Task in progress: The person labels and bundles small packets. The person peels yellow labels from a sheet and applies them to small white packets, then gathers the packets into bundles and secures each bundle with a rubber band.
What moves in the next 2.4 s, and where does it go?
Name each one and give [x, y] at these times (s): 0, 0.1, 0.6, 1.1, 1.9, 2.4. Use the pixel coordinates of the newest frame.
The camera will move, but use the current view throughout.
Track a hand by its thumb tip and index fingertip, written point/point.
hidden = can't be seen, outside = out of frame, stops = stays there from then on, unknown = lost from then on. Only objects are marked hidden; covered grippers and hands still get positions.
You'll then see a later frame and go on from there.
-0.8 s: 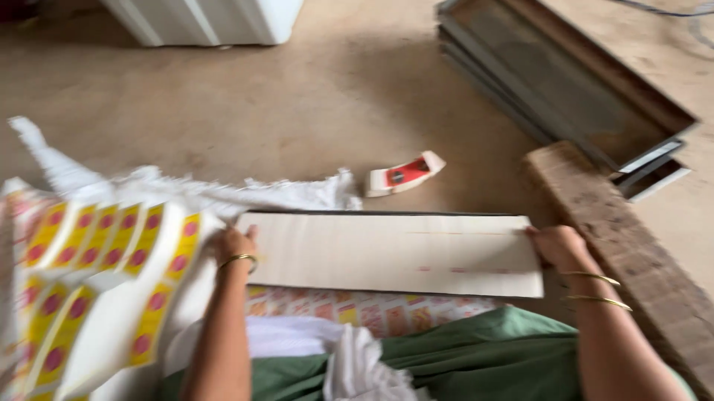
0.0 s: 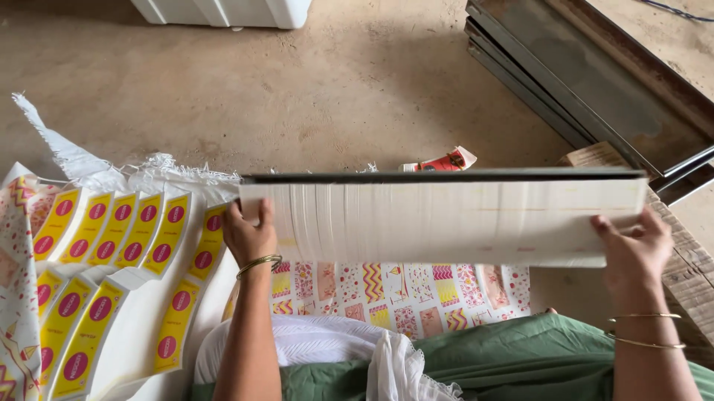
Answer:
metal tray packed with white paper packets: [441, 218] [440, 208] [431, 236] [431, 249] [412, 244] [424, 238]
left hand: [266, 201]/[239, 202] [259, 194]/[230, 193] [294, 215]/[266, 216] [455, 220]/[452, 212] [585, 229]/[586, 189] [567, 227]/[576, 175]
right hand: [589, 219]/[598, 210] [582, 216]/[599, 203] [560, 236]/[575, 236] [572, 242]/[586, 236] [575, 249]/[575, 250] [564, 239]/[560, 240]

